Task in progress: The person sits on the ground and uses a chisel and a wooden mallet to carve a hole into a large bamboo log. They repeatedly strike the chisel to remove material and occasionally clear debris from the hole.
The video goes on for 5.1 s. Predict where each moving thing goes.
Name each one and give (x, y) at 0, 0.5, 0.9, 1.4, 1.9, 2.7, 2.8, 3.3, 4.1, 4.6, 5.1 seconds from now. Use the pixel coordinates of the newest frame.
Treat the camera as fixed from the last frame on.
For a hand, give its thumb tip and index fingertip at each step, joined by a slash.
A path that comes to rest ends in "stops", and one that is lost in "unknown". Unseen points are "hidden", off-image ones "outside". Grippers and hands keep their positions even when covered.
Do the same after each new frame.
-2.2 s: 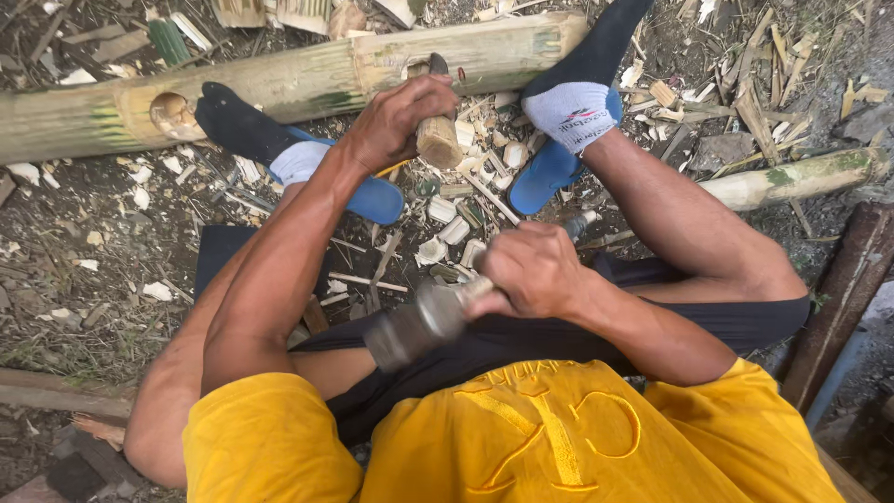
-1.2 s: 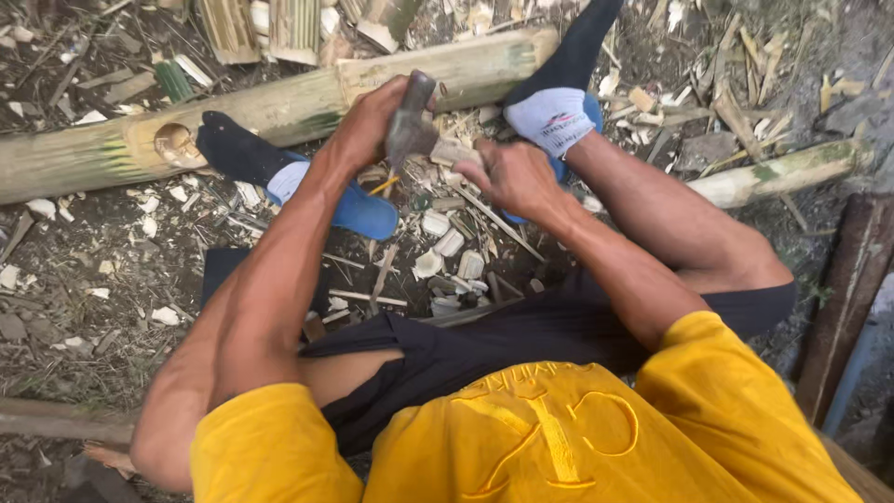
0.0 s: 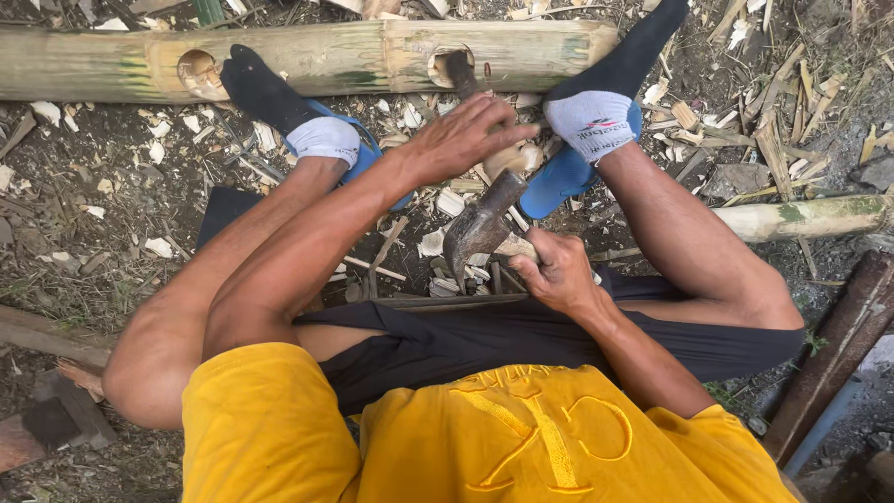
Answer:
chisel with wooden handle: (482, 123) (461, 125) (462, 124) (455, 114) (460, 103) (458, 112) (451, 112) (445, 117) (439, 112) (440, 106) (463, 110)
claw hammer with wooden handle: (503, 235) (488, 242) (519, 232) (503, 168) (508, 169) (510, 170) (505, 177) (487, 276) (480, 307) (490, 209) (498, 160)
left hand: (481, 142)/(530, 136) (478, 139)/(497, 143) (470, 129)/(490, 123) (477, 130)/(486, 115) (478, 131)/(480, 114) (455, 135)/(483, 125) (450, 129)/(476, 121) (431, 118)/(465, 116) (440, 122)/(462, 114) (445, 107)/(462, 94) (482, 154)/(498, 126)
right hand: (508, 256)/(536, 257) (497, 261)/(523, 263) (513, 234)/(526, 238) (516, 193)/(524, 204) (521, 201)/(525, 203) (514, 194)/(527, 202) (512, 203)/(521, 205) (488, 245)/(512, 234) (473, 236)/(498, 231) (475, 207)/(492, 203) (501, 181)/(515, 188)

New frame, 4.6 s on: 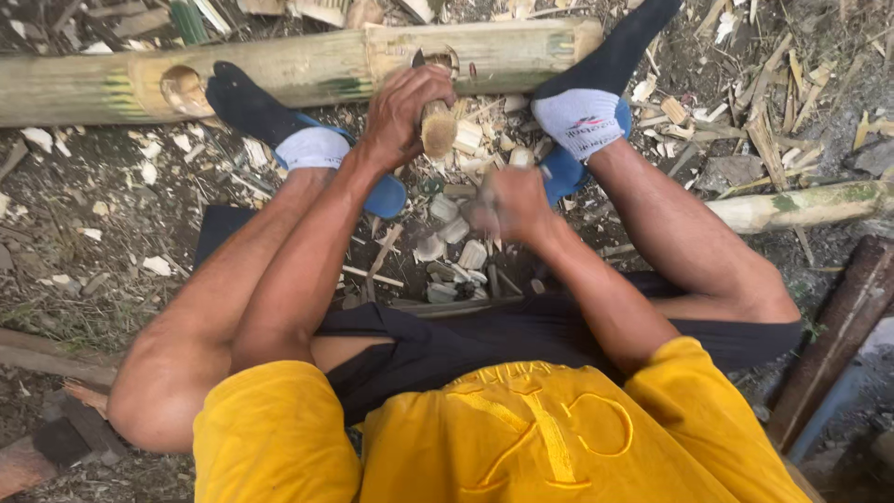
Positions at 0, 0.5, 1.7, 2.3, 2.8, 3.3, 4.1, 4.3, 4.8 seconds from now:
chisel with wooden handle: (433, 112) (456, 115) (423, 125) (420, 113) (423, 119) (420, 106) (428, 62) (433, 86) (433, 77)
claw hammer with wooden handle: (486, 212) (493, 163) (458, 215) (445, 177) (419, 179) (407, 228) (434, 99) (448, 222) (526, 137)
left hand: (438, 113)/(454, 99) (477, 158)/(491, 130) (412, 137)/(443, 139) (420, 133)/(440, 129) (422, 124)/(445, 105) (426, 116)/(443, 90) (434, 97)/(441, 71) (440, 102)/(450, 66) (458, 85)/(454, 54)
right hand: (472, 211)/(488, 207) (496, 185)/(511, 190) (473, 236)/(507, 233) (456, 213)/(498, 203) (445, 216)/(483, 201) (454, 245)/(485, 218) (455, 148)/(488, 140) (456, 187)/(485, 163) (530, 164)/(533, 181)

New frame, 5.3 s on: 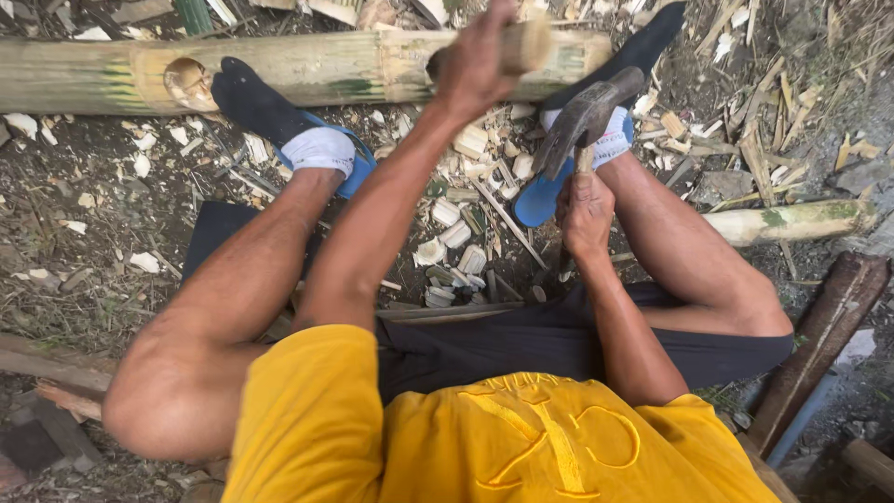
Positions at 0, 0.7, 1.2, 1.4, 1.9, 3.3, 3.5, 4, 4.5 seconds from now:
chisel with wooden handle: (496, 52) (448, 79) (467, 125) (477, 134) (481, 127) (480, 117) (475, 113) (463, 93) (443, 123)
claw hammer with wooden handle: (585, 147) (573, 153) (546, 165) (550, 184) (509, 226) (537, 217) (520, 204) (516, 247) (493, 167)
left hand: (515, 68)/(507, 20) (480, 80)/(429, 48) (493, 152)/(508, 136) (488, 174)/(513, 171) (493, 166)/(516, 166) (491, 141)/(509, 132) (492, 147)/(503, 125) (478, 120)/(477, 87) (433, 136)/(455, 124)
right hand: (583, 175)/(567, 199) (572, 185)/(549, 196) (547, 196)/(532, 209) (550, 212)/(540, 212) (516, 245)/(529, 237) (518, 222)/(533, 222) (527, 221)/(542, 227) (507, 212)/(524, 209) (496, 186)/(503, 189)

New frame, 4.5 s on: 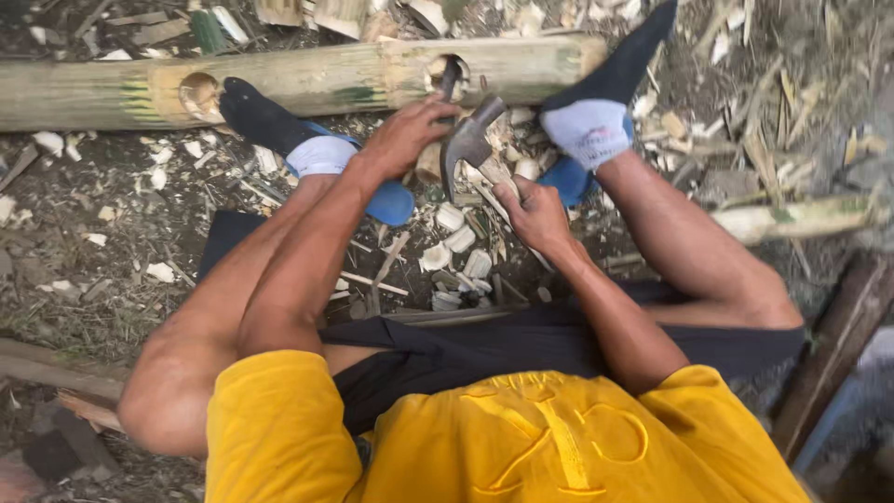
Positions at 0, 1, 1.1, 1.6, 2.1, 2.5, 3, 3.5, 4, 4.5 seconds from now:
chisel with wooden handle: (439, 123) (444, 116) (447, 120) (437, 108) (433, 95) (441, 106) (449, 116) (443, 122) (429, 124) (427, 105)
claw hammer with wooden handle: (489, 163) (480, 210) (484, 216) (463, 179) (451, 162) (475, 108) (490, 103) (526, 133) (501, 174) (448, 209)
left hand: (429, 137)/(450, 124) (439, 128)/(465, 123) (443, 124)/(469, 126) (432, 118)/(458, 115) (440, 114)/(458, 90) (456, 81)/(457, 52) (452, 104)/(457, 74) (437, 131)/(468, 138) (411, 126)/(447, 139) (424, 107)/(452, 116)
right hand: (493, 182)/(500, 186) (488, 228)/(509, 228) (488, 228)/(509, 228) (474, 210)/(501, 213) (472, 195)/(494, 196) (486, 144)/(498, 146) (499, 125)/(509, 138) (532, 162)/(538, 185) (506, 197)/(522, 207) (462, 221)/(498, 214)

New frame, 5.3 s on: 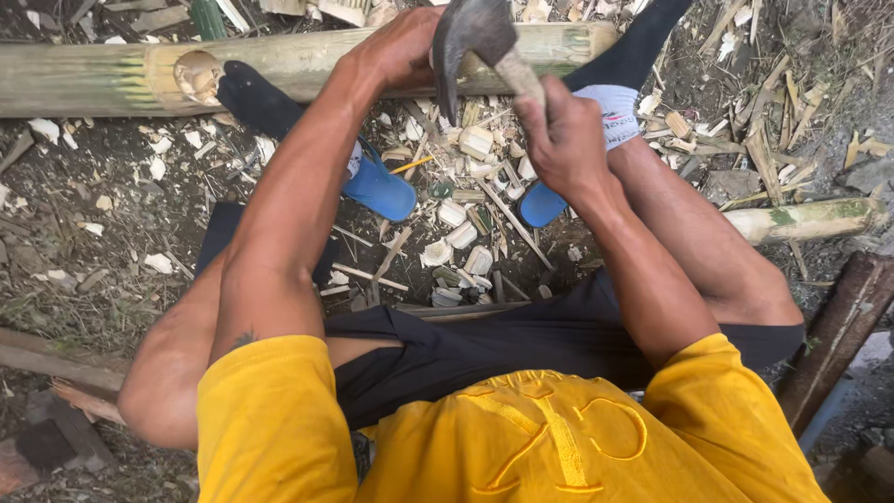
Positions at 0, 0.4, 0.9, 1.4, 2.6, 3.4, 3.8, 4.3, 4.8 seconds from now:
chisel with wooden handle: (451, 72) (456, 58) (457, 42) (462, 51) (445, 39) (454, 42) (444, 121) (398, 94) (421, 144)
claw hammer with wooden handle: (506, 63) (485, 45) (486, 24) (490, 41) (508, 25) (525, 16) (515, 79) (506, 173) (477, 178)
left hand: (468, 62)/(473, 40) (471, 21)/(470, 25) (463, 42)/(470, 4) (457, 58)/(462, 19) (461, 43)/(455, 19) (465, 28)/(463, 14) (452, 123)/(464, 119) (429, 110)/(421, 72) (435, 144)/(425, 132)
right hand: (517, 98)/(534, 111) (496, 65)/(521, 84) (501, 51)/(520, 65) (497, 60)/(520, 77) (512, 39)/(518, 38) (528, 24)/(531, 38) (527, 111)/(533, 135) (515, 193)/(529, 203) (452, 97)/(456, 82)

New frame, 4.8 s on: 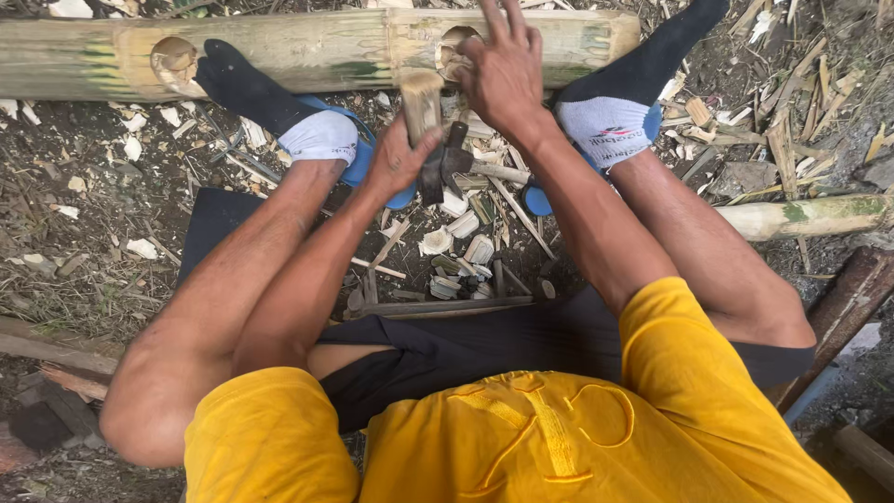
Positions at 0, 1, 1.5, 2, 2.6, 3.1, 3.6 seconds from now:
chisel with wooden handle: (425, 129) (429, 148) stops
short bamboo section: hidden hidden hidden hidden (508, 74) (471, 64) (481, 38)
left hand: (440, 129)/(428, 114) (423, 157)/(412, 144) (416, 26)/(413, 18) outside outside (489, 75)/outside (484, 70)/outside
right hand: (460, 76)/(465, 59) (459, 58)/(465, 58) outside (542, 64)/(535, 60) (546, 198)/(518, 118) (508, 182)/(516, 153) (516, 198)/(521, 180)

